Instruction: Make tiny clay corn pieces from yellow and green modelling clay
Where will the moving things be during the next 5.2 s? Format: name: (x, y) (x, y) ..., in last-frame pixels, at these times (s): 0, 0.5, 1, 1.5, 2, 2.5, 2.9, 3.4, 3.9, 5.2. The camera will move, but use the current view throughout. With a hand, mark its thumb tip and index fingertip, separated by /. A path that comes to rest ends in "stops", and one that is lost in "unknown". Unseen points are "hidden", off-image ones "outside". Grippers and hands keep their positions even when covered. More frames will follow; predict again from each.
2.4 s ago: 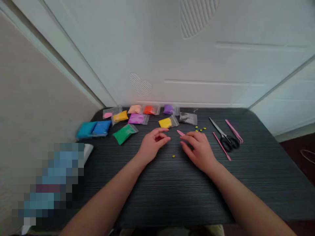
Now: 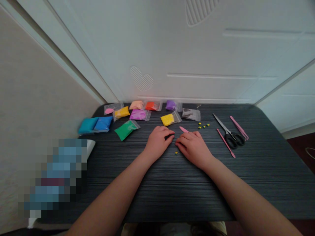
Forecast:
tiny bit of green clay: (176, 144) (178, 141) (181, 137) (181, 138) hidden hidden hidden hidden hidden hidden
right hand: (178, 144)/(177, 144) (187, 135)/(185, 136) (184, 137)/(181, 139) (186, 136)/(182, 137) (185, 138)/(178, 136) (184, 137)/(179, 135) (185, 138)/(180, 136) stops

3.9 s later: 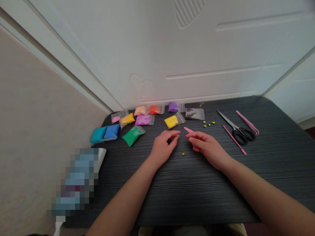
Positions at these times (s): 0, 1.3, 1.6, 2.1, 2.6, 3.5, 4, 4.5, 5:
left hand: (177, 139)/(180, 133) (179, 139)/(181, 140) (180, 139)/(179, 141) (181, 140)/(180, 141) (183, 143)/(186, 142) (171, 137)/(175, 135) (181, 144)/(185, 143) (181, 146)/(187, 138) (180, 156)/(180, 151)
right hand: (191, 140)/(187, 138) (191, 139)/(187, 137) (191, 140)/(187, 138) (192, 139)/(188, 137) (193, 138)/(189, 137) (192, 141)/(187, 139) (191, 140)/(187, 139) (193, 140)/(189, 139) (191, 149)/(186, 149)

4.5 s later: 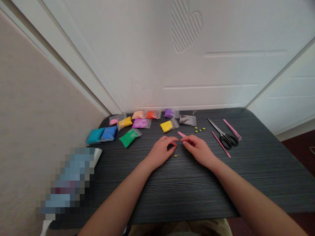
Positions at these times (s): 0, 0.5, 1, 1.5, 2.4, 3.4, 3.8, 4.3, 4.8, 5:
tiny yellow and green clay corn piece: (176, 156) (176, 156) (176, 156) (176, 151) (178, 146) (189, 132) (185, 133) (184, 134) (161, 105) (180, 116)
left hand: (174, 148)/(180, 141) (173, 157)/(173, 153) (175, 157)/(175, 155) (175, 152)/(177, 152) (175, 150)/(178, 146) (165, 132)/(179, 124) (167, 135)/(180, 128) (170, 134)/(181, 130) (158, 104)/(158, 104) (174, 113)/(176, 113)
right hand: (185, 143)/(181, 142) (183, 150)/(178, 151) (179, 157)/(175, 156) (180, 153)/(177, 153) (180, 148)/(179, 149) (197, 134)/(187, 127) (194, 139)/(183, 131) (192, 140)/(183, 133) (202, 125)/(194, 111) (204, 131)/(199, 104)

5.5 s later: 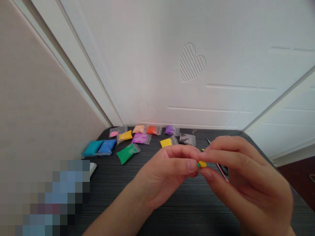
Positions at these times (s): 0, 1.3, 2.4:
left hand: (199, 165)/(202, 161) (196, 158)/(197, 159) (195, 163)/(197, 162)

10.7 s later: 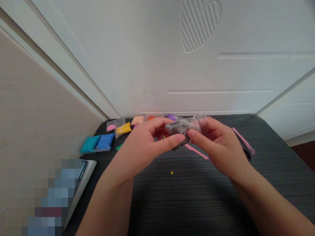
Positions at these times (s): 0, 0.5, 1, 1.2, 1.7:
small bag of dark clay: (184, 130) (186, 125) (193, 123) stops
small bag of bright yellow clay: (164, 137) (164, 137) (171, 132) (169, 133) (167, 133)
right hand: (190, 134)/(188, 132) (197, 122)/(195, 127) (199, 121)/(200, 116) (195, 133)/(191, 129) (189, 168)/(181, 161)

